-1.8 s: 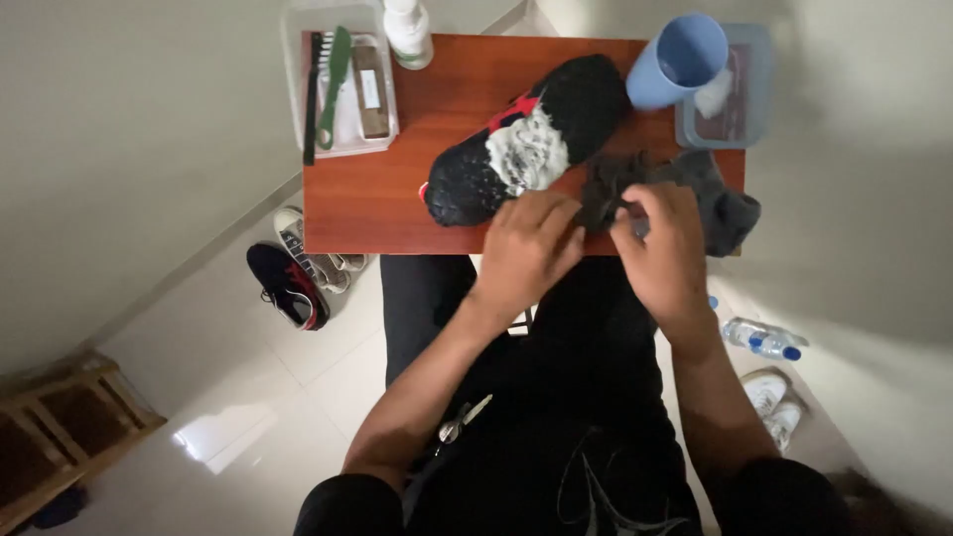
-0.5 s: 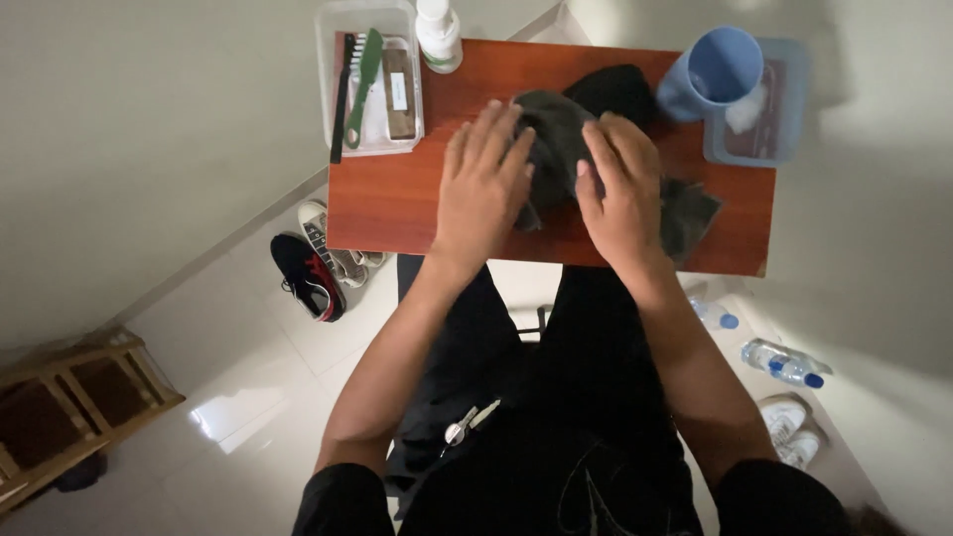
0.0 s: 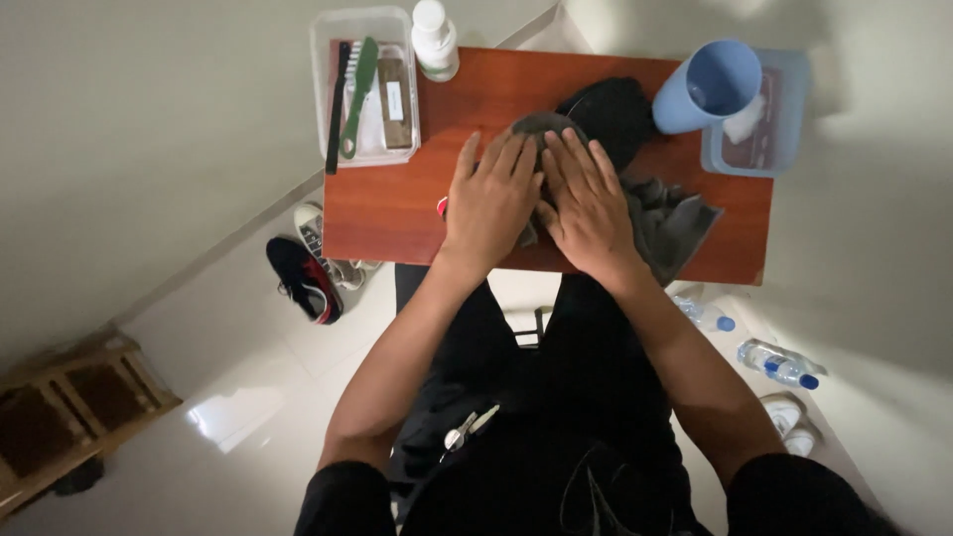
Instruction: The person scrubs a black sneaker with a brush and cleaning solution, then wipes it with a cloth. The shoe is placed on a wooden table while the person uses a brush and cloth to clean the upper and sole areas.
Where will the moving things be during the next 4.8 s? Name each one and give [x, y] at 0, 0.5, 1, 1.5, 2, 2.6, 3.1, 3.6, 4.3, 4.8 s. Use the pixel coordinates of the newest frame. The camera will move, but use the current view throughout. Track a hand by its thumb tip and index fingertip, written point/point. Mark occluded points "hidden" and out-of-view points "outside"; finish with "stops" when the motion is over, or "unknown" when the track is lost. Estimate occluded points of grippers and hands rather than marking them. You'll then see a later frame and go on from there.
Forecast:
black sneaker with red stripes: [573, 131] [566, 135] [568, 139] [567, 143] [553, 164] [555, 162] [553, 162] [552, 161] [552, 161] [567, 146]
gray cloth: [608, 194] [608, 198] [612, 202] [616, 206] [620, 212] [618, 199] [616, 220] [659, 188] [667, 204] [598, 201]
left hand: [544, 172]/[536, 139] [541, 171]/[542, 139] [544, 173]/[549, 148] [526, 169]/[543, 144] [520, 161]/[530, 142] [521, 161]/[526, 143] [501, 175]/[515, 148] [585, 238]/[577, 218] [542, 203]/[538, 195] [553, 204]/[568, 164]
right hand: [531, 199]/[543, 153] [550, 203]/[561, 146] [572, 206]/[562, 153] [544, 207]/[541, 166] [540, 216]/[537, 208] [565, 177]/[542, 158] [535, 206]/[514, 212] [693, 153]/[695, 116] [756, 214]/[791, 200] [594, 213]/[612, 167]

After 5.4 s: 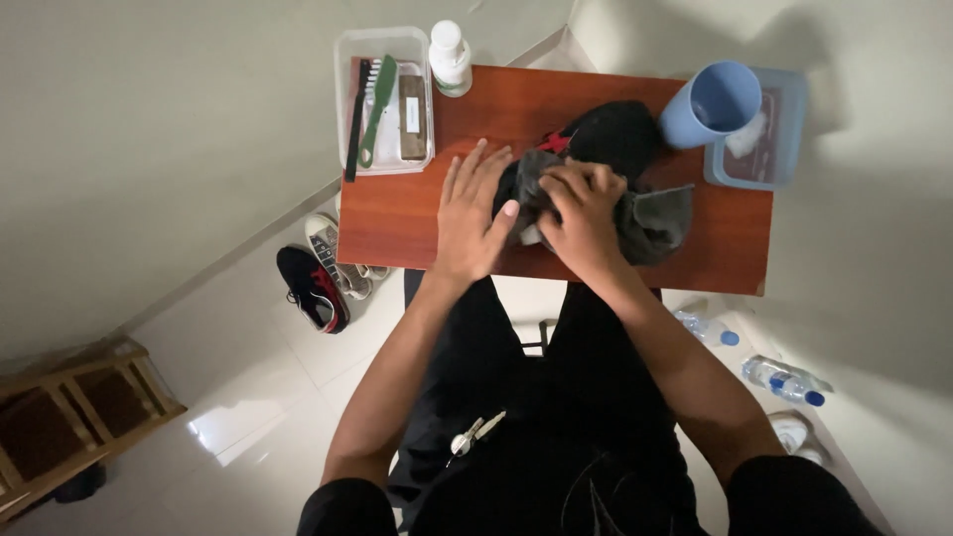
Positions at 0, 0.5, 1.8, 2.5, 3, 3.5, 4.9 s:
black sneaker with red stripes: [563, 156] [547, 167] [552, 171] [550, 164] [553, 165] [555, 159] [548, 172]
gray cloth: [614, 208] [621, 205] [638, 235] [631, 203] [615, 237] [606, 217] [604, 227]
left hand: [522, 203]/[514, 154] [514, 198]/[510, 159] [505, 173]/[502, 164] [519, 213]/[510, 192] [565, 243]/[562, 230] [523, 217]/[505, 174] [525, 249]/[511, 176]
right hand: [543, 208]/[539, 184] [569, 193]/[557, 161] [561, 242]/[579, 227] [644, 188]/[666, 153] [631, 227]/[662, 205] [545, 221]/[537, 192] [579, 180]/[562, 167]

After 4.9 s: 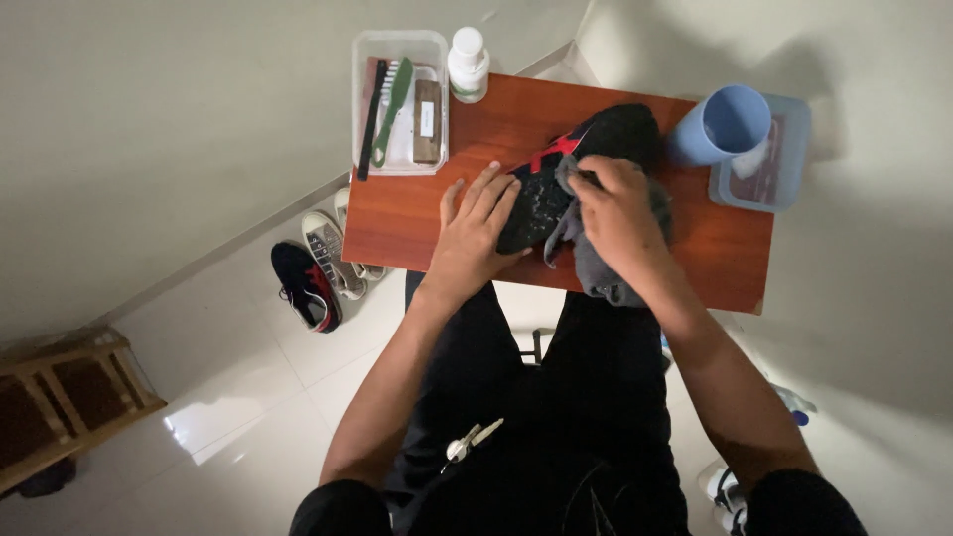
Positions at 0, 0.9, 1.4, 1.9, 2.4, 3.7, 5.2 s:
black sneaker with red stripes: [557, 182] [558, 180] [562, 182] [559, 181] [560, 177] [556, 192] [544, 202]
gray cloth: [608, 238] [610, 235] [606, 249] [597, 224] [568, 229] [643, 261] [678, 247]
wooden block brush: [427, 121] [427, 121] [427, 121] [427, 121] [427, 121] [427, 121] [404, 103]
left hand: [529, 257]/[520, 184] [524, 253]/[521, 183] [521, 257]/[520, 183] [522, 256]/[522, 185] [521, 259]/[517, 185] [512, 241]/[510, 187] [391, 146]/[384, 127]
right hand: [585, 192]/[570, 177] [581, 191]/[571, 167] [586, 233]/[560, 234] [588, 197]/[591, 167] [548, 223]/[541, 196] [690, 251]/[669, 227] [549, 206]/[542, 181]

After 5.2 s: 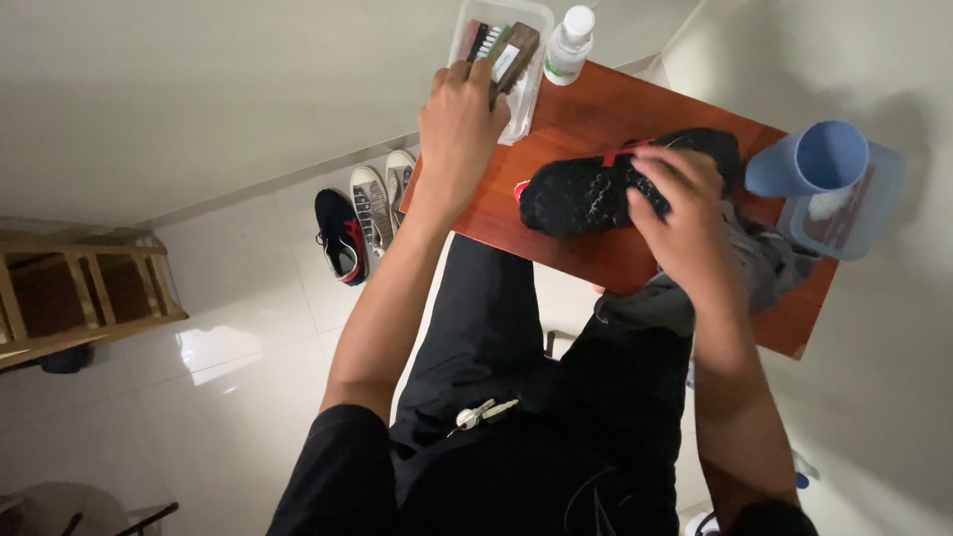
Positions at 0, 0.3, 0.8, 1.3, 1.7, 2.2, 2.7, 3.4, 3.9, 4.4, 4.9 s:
black sneaker with red stripes: [622, 185] [622, 185] [622, 185] [644, 175] stops
wooden block brush: [509, 60] [518, 86] [653, 129] [684, 152] [688, 185] [679, 203] [679, 148] [675, 135] [691, 168] [683, 214] [670, 166]
left hand: [484, 102]/[482, 81] [477, 110]/[485, 97] [609, 129]/[617, 82] [615, 227]/[625, 171] [614, 225]/[626, 174] [612, 224]/[626, 173] [608, 223]/[624, 172] [611, 216]/[625, 168] [608, 224]/[623, 170] [615, 223]/[620, 156] [613, 222]/[618, 154]
right hand: [632, 189]/[631, 163] [555, 116]/[548, 72] [652, 142]/[659, 100] [673, 174]/[699, 134] [681, 205]/[708, 167] [671, 224]/[696, 185] [667, 167]/[698, 124] [668, 156]/[695, 111] [684, 186]/[714, 147] [672, 232]/[700, 193] [662, 191]/[687, 146]

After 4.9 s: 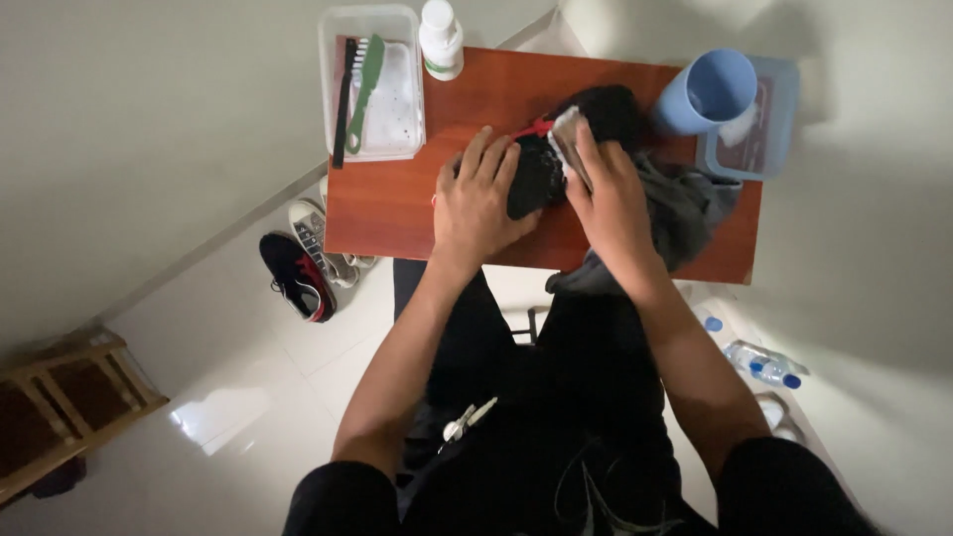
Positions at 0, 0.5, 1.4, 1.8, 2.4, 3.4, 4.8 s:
wooden block brush: [570, 146] [554, 116] [588, 174] [577, 107] [584, 134] [571, 97] [566, 136]
right hand: [570, 171]/[579, 123] [553, 136]/[562, 91] [587, 195]/[600, 151] [577, 128]/[589, 78] [581, 152]/[594, 108] [570, 117]/[578, 67] [560, 160]/[572, 116]

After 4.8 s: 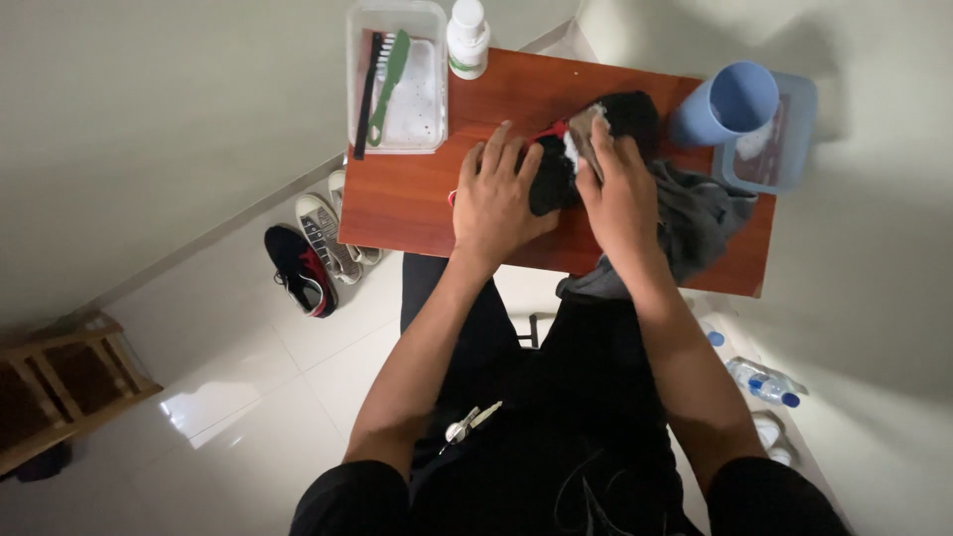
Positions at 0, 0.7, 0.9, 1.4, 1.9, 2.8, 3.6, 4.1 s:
wooden block brush: [587, 140] [593, 140] [586, 107] [593, 125] [610, 125] [595, 171] [628, 161] [615, 150]
right hand: [579, 163]/[594, 120] [586, 159]/[604, 117] [585, 125]/[597, 77] [589, 145]/[604, 95] [606, 145]/[620, 98] [590, 189]/[602, 146] [621, 180]/[639, 136] [608, 176]/[625, 128]

